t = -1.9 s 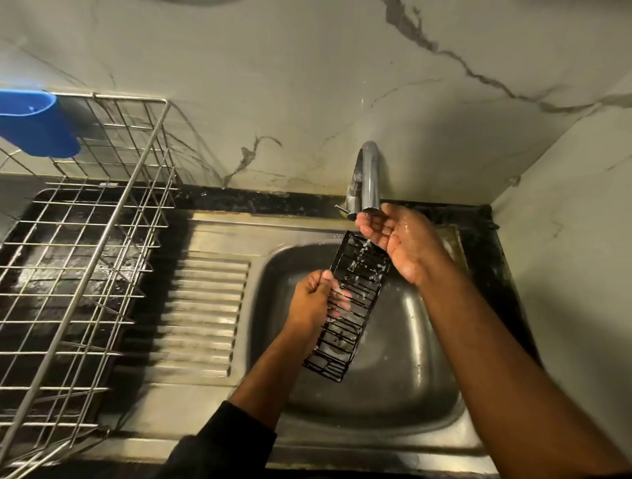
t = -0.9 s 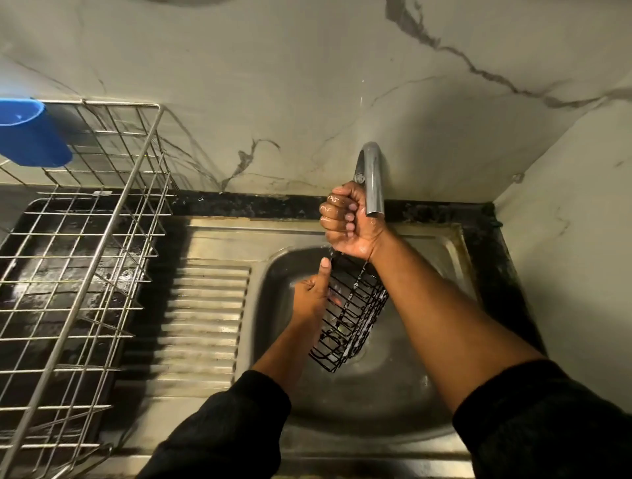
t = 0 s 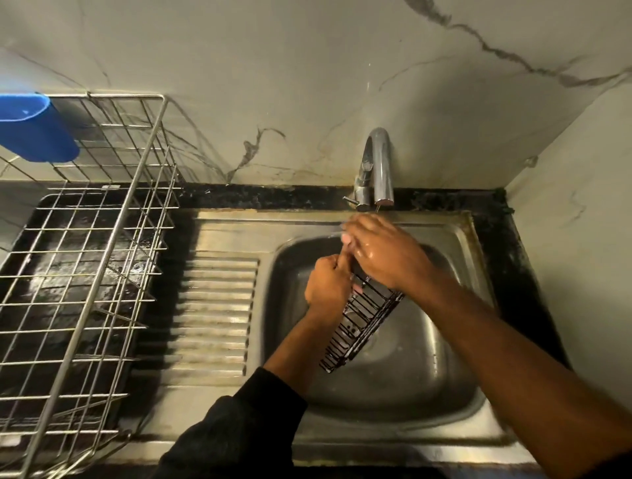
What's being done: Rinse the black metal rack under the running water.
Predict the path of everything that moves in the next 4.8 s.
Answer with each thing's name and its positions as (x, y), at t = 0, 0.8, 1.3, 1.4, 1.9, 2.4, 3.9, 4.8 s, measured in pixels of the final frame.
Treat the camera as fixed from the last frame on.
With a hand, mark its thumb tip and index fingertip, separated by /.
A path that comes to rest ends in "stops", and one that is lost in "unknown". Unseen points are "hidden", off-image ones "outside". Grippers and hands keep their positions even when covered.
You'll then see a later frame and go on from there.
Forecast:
black metal wire rack: (358, 311) (345, 300) (347, 301) (345, 304) (338, 296) (334, 293) (343, 300) (342, 291)
left hand: (349, 239)/(356, 277) (306, 258)/(315, 282) (305, 261)/(314, 286) (302, 259)/(314, 284) (288, 258)/(306, 269) (291, 262)/(310, 277) (312, 267)/(324, 289) (309, 269)/(322, 286)
right hand: (350, 234)/(348, 223) (346, 228)/(337, 210) (350, 226)/(342, 215) (328, 229)/(315, 213) (369, 197)/(354, 193) (372, 199)/(365, 197) (319, 242)/(309, 219) (366, 192)/(364, 192)

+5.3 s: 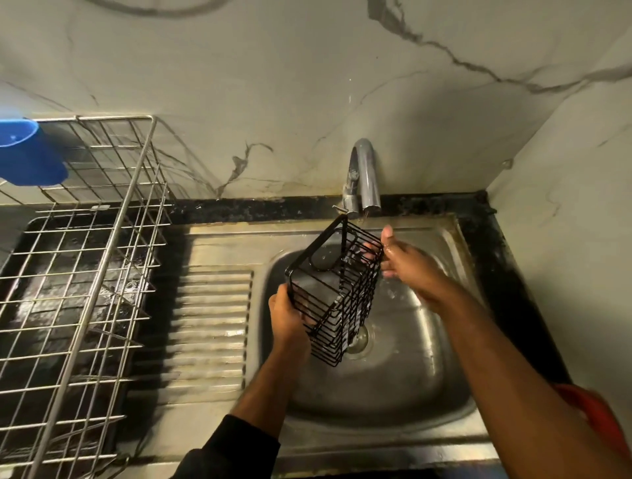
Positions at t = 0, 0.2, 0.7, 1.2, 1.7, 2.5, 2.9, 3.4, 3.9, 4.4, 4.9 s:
black metal wire rack: (336, 288) (335, 286) (343, 293) (349, 301) (357, 294) (370, 282) (370, 290) (365, 287) (352, 281) (328, 282) (336, 282)
left hand: (289, 282)/(305, 290) (286, 282)/(299, 286) (325, 253)/(329, 271) (350, 254)/(357, 271) (362, 248)/(369, 256) (390, 211)/(382, 237) (363, 209)/(369, 213) (369, 226)/(366, 222) (354, 234)/(343, 267) (321, 235)/(311, 269) (327, 232)/(323, 262)
right hand: (382, 225)/(362, 247) (378, 228)/(357, 244) (364, 263)/(361, 258) (404, 229)/(384, 237) (345, 217)/(338, 233) (395, 225)/(372, 239) (399, 227)/(381, 256) (393, 222)/(374, 246) (379, 213)/(372, 237) (345, 225)/(329, 230) (375, 216)/(355, 221)

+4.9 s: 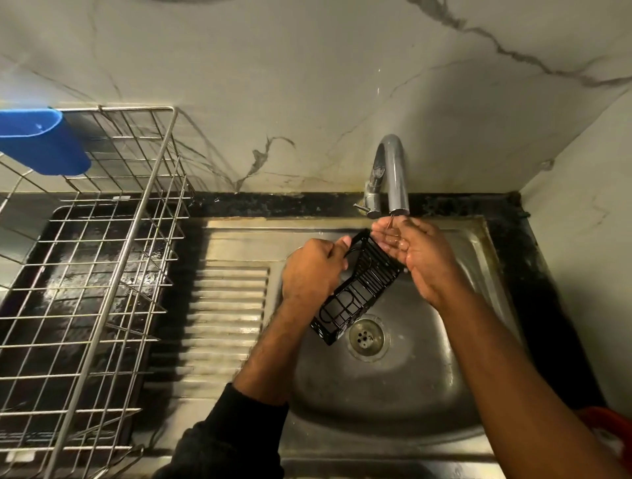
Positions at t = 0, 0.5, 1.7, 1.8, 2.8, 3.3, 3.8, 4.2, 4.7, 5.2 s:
black metal wire rack: (355, 286) (370, 286) (363, 281) (361, 278) (352, 275) (361, 273) (364, 271) (362, 271) (362, 270) (357, 271)
left hand: (348, 234)/(343, 265) (365, 228)/(358, 262) (357, 222)/(353, 254) (356, 220)/(351, 251) (333, 219)/(333, 254) (346, 223)/(344, 254) (347, 219)/(347, 251) (349, 219)/(348, 253) (351, 217)/(350, 248) (340, 218)/(340, 251)
right hand: (400, 218)/(378, 223) (421, 208)/(391, 222) (404, 214)/(375, 223) (402, 213)/(374, 224) (406, 226)/(370, 232) (412, 226)/(379, 236) (413, 227)/(382, 230) (407, 223)/(373, 235) (417, 222)/(376, 230) (432, 234)/(399, 238)

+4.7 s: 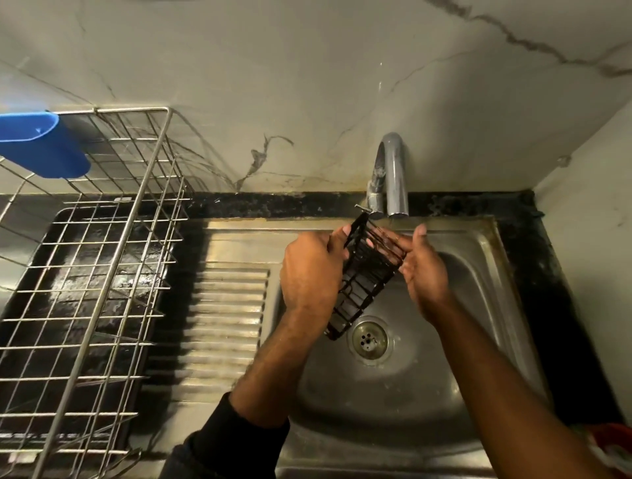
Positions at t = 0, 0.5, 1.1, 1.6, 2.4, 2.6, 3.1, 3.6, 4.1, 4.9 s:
black metal wire rack: (360, 277) (356, 276) (361, 276) (363, 286) (347, 280) (348, 282) (352, 285) (352, 289) (343, 289) (366, 295)
left hand: (348, 221)/(347, 253) (336, 223)/(336, 257) (344, 223)/(343, 258) (352, 233)/(346, 270) (337, 227)/(329, 265) (342, 231)/(332, 266) (347, 233)/(337, 267) (341, 235)/(334, 267) (317, 235)/(312, 273) (276, 249)/(298, 288)
right hand: (419, 226)/(377, 233) (436, 238)/(401, 241) (403, 239)/(386, 253) (379, 254)/(362, 261) (375, 230)/(348, 229) (362, 222)/(342, 223) (359, 237)/(343, 246) (373, 220)/(341, 227) (356, 241)/(345, 216) (388, 240)/(400, 248)

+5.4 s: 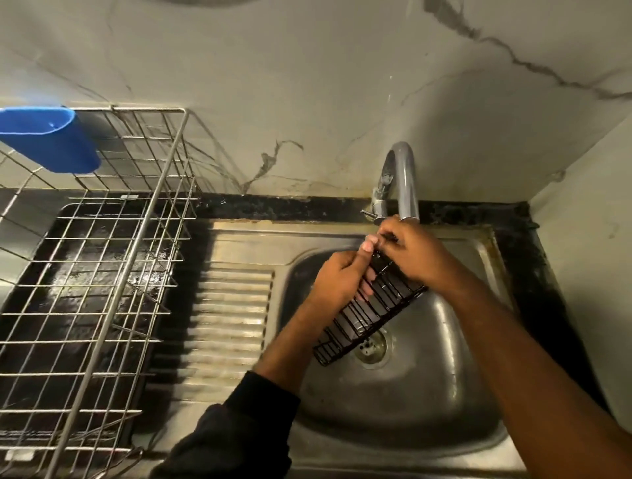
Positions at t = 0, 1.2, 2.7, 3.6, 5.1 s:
black metal wire rack: (367, 306) (373, 286) (345, 316) (335, 318) (394, 317)
left hand: (371, 240)/(374, 276) (370, 249)/(357, 267) (343, 256)/(347, 292) (320, 253)/(330, 292) (319, 259)/(339, 288)
right hand: (371, 238)/(377, 241) (390, 254)/(395, 253) (360, 238)/(343, 222) (396, 224)/(387, 221) (462, 248)/(445, 251)

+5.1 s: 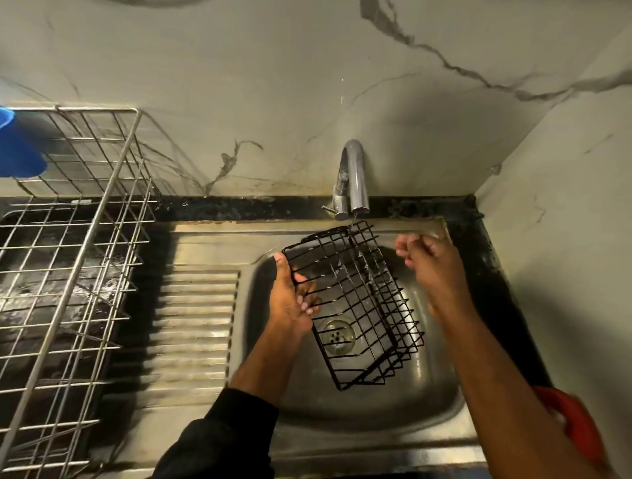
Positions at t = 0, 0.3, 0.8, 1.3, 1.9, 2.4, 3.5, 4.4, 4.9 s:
black metal wire rack: (354, 304) (353, 302) (326, 297) (319, 269) (318, 277) (332, 287) (344, 288) (337, 305) (366, 310)
left hand: (281, 253)/(301, 280) (274, 254)/(298, 281) (258, 246)/(280, 274) (285, 245)/(303, 258) (294, 251)/(305, 268) (312, 255)/(327, 262) (325, 269)/(340, 273) (346, 280)/(341, 282) (332, 258)/(351, 267)
right hand: (411, 235)/(397, 239) (326, 276)/(336, 235) (373, 234)/(359, 242) (343, 241)/(337, 239) (347, 261)/(345, 244) (366, 271)/(357, 254) (383, 279)/(370, 269) (379, 309)/(378, 325) (384, 297)/(383, 299)

